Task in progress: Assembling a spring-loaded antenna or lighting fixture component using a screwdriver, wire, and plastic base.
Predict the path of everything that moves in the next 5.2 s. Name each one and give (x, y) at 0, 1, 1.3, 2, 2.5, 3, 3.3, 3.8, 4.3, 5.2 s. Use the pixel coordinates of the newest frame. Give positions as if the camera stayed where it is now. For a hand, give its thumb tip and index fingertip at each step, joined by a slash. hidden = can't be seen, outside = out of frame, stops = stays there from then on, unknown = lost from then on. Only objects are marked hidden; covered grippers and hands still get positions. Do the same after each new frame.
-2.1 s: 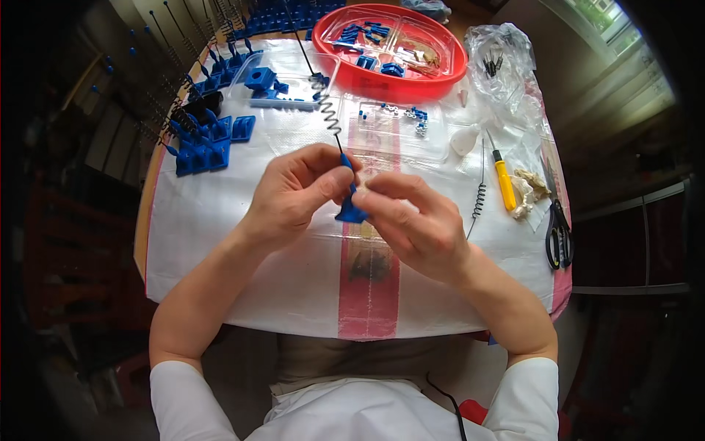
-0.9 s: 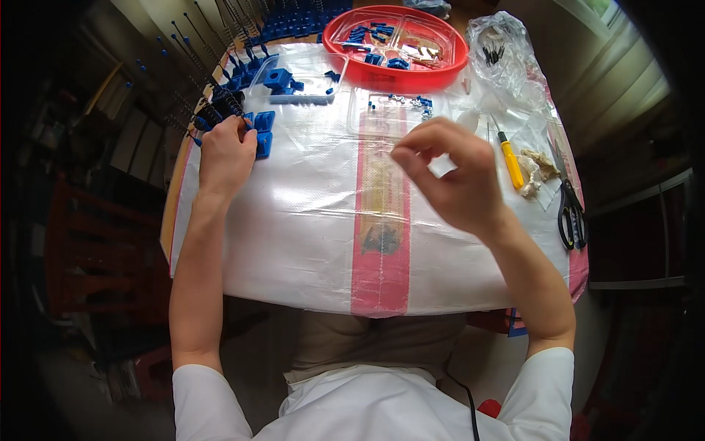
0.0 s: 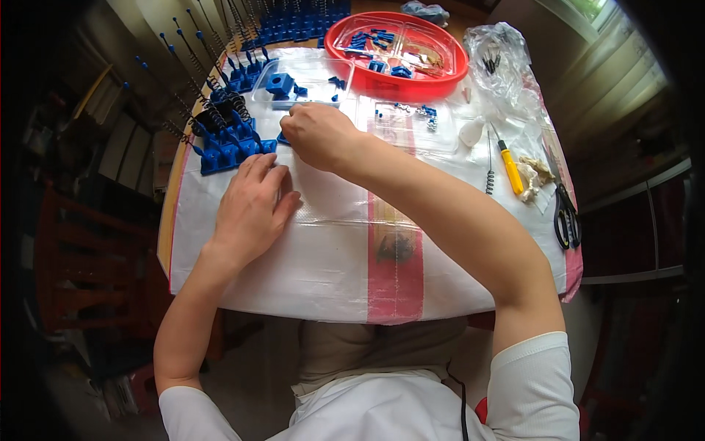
blue square plastic base: (284, 137) (355, 151) (367, 146) (355, 135) (357, 145) (360, 146) (359, 146) (362, 147) (360, 145) (367, 146)
left hand: (288, 195)/(282, 169) (354, 147)/(359, 145) (356, 137)/(368, 130) (341, 133)/(354, 125) (348, 144)/(360, 131) (354, 147)/(366, 133) (353, 147)/(367, 133) (357, 149)/(368, 134) (356, 147)/(366, 134) (372, 159)/(372, 131)
right hand: (296, 141)/(297, 135) (356, 162)/(351, 132) (390, 158)/(399, 138) (393, 161)/(399, 153) (414, 43)/(415, 40) (410, 67)/(407, 67) (405, 73)/(411, 72) (404, 54)/(398, 50) (401, 38)/(399, 32) (359, 32)/(356, 23)

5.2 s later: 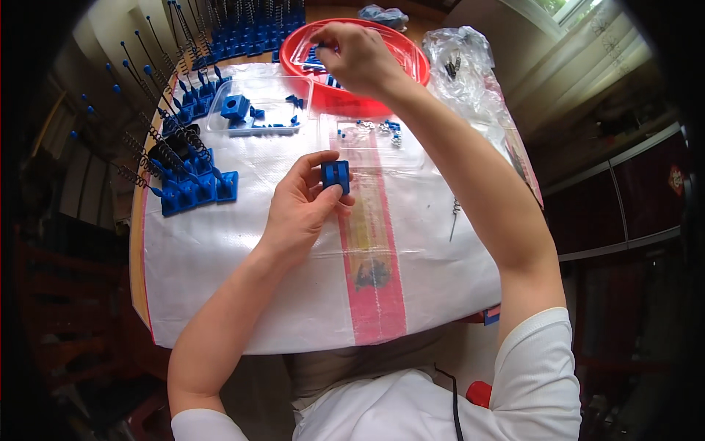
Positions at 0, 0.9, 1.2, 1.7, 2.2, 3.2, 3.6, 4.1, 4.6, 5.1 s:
blue square plastic base: (336, 178) (340, 181) (340, 180) (348, 187) (343, 190) (342, 183) (338, 181) (329, 172) (347, 188) (351, 189)
small blue plastic pivot stem: (326, 46) (369, 189) (355, 189) (346, 198) (338, 188) (321, 169) (317, 170) (306, 164) (326, 180) (335, 188)
small brass screw: hidden hidden hidden hidden hidden hidden hidden (358, 86) (355, 186) (356, 195)
left hand: (340, 187)/(336, 155) (345, 196)/(341, 170) (341, 189)/(345, 171) (351, 202)/(352, 177) (354, 201)/(352, 176) (334, 176)/(335, 166) (329, 176)/(330, 165) (313, 169)/(319, 158) (334, 188)/(335, 176) (340, 196)/(342, 181)
right hand: (319, 47)/(316, 37) (370, 200)/(363, 181) (372, 203)/(367, 189) (374, 209)/(367, 195) (370, 209)/(359, 191) (387, 60)/(387, 52) (365, 59)/(378, 59) (364, 96)/(363, 85) (369, 196)/(363, 184) (366, 206)/(364, 194)

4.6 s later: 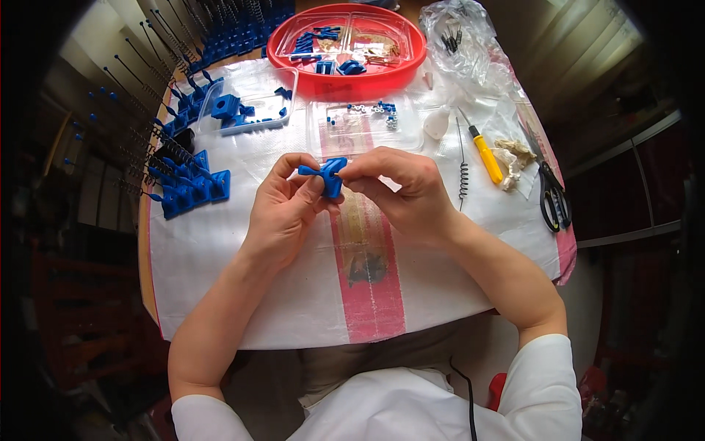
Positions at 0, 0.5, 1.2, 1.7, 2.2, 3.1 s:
blue square plastic base: (332, 178) (335, 178) (338, 188) (337, 195) (334, 190) (342, 180)
small blue plastic pivot stem: (308, 171) (318, 179) (315, 189) (316, 187) (342, 172) (354, 161)
small brass screw: (337, 174) (340, 183) (343, 194) hidden hidden hidden
left hand: (317, 178)/(319, 166) (325, 187)/(324, 170) (327, 193)/(329, 177) (324, 192)/(330, 183) (322, 188)/(324, 161) (335, 189)/(333, 164)
right hand: (354, 184)/(344, 171) (353, 195)/(348, 182) (351, 201)/(355, 189) (343, 206)/(354, 196) (346, 203)/(358, 187) (354, 192)/(363, 146)

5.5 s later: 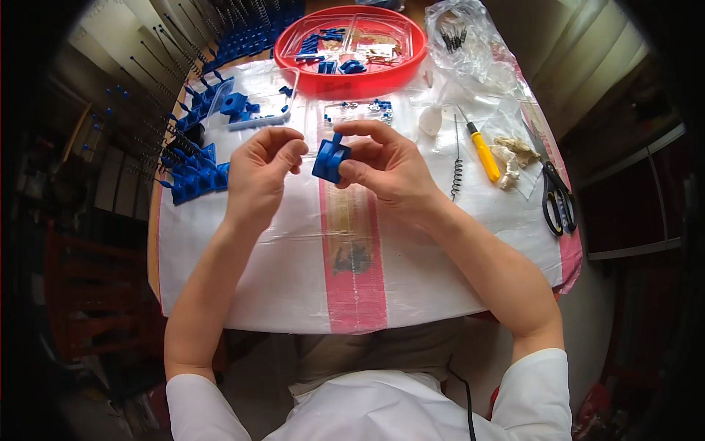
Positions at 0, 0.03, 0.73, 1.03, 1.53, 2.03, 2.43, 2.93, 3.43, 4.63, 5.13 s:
blue square plastic base: (329, 161) (327, 161) (328, 162) (330, 162) (328, 157) (323, 158) (317, 156) (308, 154) (306, 148) (294, 148) (296, 148)
small blue plastic pivot stem: (337, 140) (334, 140) (340, 147) (340, 149) (332, 139) (331, 139) (324, 136) (314, 133) (311, 128) (295, 127) (298, 127)
small brass screw: hidden hidden hidden hidden hidden hidden (322, 155) (312, 150) (310, 146) (298, 145) (301, 146)
yellow-handled screwdriver: (483, 149) (483, 149) (483, 149) (483, 149) (483, 149) (483, 149) (478, 140) (523, 133) (374, 147) (367, 156) (371, 158)
left hand: (303, 140)/(305, 135) (301, 144)/(304, 140) (306, 161)/(315, 149) (315, 167)/(316, 151) (314, 166)/(317, 153) (306, 159)/(311, 152) (298, 154)/(305, 148) (290, 150)/(298, 146) (287, 148)/(296, 144) (278, 148)/(284, 142) unknown
right hand: (341, 170)/(334, 134) (340, 170)/(333, 133) (337, 177)/(340, 138) (337, 179)/(342, 138) (338, 170)/(339, 140) (344, 157)/(353, 147) (483, 149)/(498, 147) (536, 139)/(543, 143) (395, 154)/(396, 135) (380, 172)/(399, 152) (380, 168)/(397, 148)

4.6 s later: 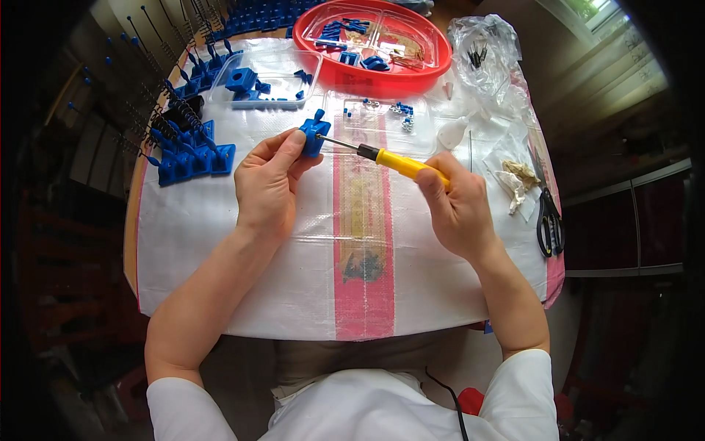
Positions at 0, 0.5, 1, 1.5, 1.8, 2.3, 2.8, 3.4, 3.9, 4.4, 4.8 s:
blue square plastic base: (313, 138) (316, 139) (318, 139) (318, 137) (322, 138) (321, 135) (322, 137) (320, 138) (327, 147) stops
small blue plastic pivot stem: (318, 116) (322, 117) (325, 117) (323, 116) (329, 116) (326, 112) (325, 115) (322, 116) (325, 126) (313, 132) (309, 145)
small brass screw: (318, 136) (321, 138) (325, 139) (324, 137) (329, 138) (327, 137) (328, 141) (328, 142) stops
yellow-handled screwdriver: (397, 162) (401, 164) (401, 164) (401, 162) (407, 156) (407, 161) (408, 160) (405, 159) (413, 160) stops
right hand: (410, 181)/(428, 163) (412, 177)/(427, 159) (416, 175)/(425, 163) (411, 176)/(424, 168) (425, 163)/(431, 156) (426, 165)/(427, 168) (432, 157)/(432, 177) (428, 158)/(427, 173) (422, 165)/(425, 168) (424, 166)/(426, 154) (423, 169)/(427, 151)

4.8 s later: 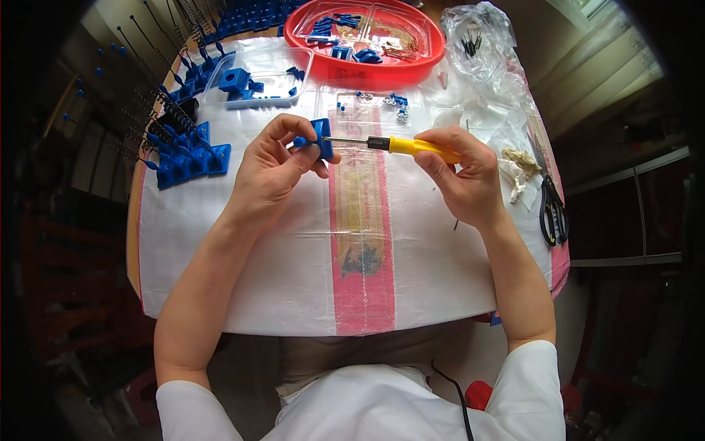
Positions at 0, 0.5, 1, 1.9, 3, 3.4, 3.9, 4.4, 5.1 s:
blue square plastic base: (321, 140) (322, 142) (329, 155) (336, 166) (345, 163) (355, 181) (346, 182) (348, 175) (351, 181)
small blue plastic pivot stem: (301, 141) (307, 137) (315, 156) (318, 156) (328, 148) (344, 174) (339, 174) (341, 172) (345, 173)
small brass screw: (325, 139) (329, 140) (336, 157) (341, 163) hidden hidden hidden hidden hidden
yellow-handled screwdriver: (407, 147) (409, 146) (407, 173) (405, 181) (502, 186) (500, 190) (498, 196) stops
left hand: (318, 147)/(321, 127) (315, 145)/(318, 132) (325, 159)/(326, 151) (334, 163)/(355, 144) (337, 161)/(352, 149) (355, 184)/(367, 163) stops
right hand: (417, 159)/(421, 141) (417, 163)/(427, 143) (403, 183)/(418, 178) (405, 194)/(417, 174) (497, 188)/(505, 187) (423, 187)/(435, 167) (362, 189)/(352, 172) (362, 185)/(348, 162) (364, 184)/(361, 170)

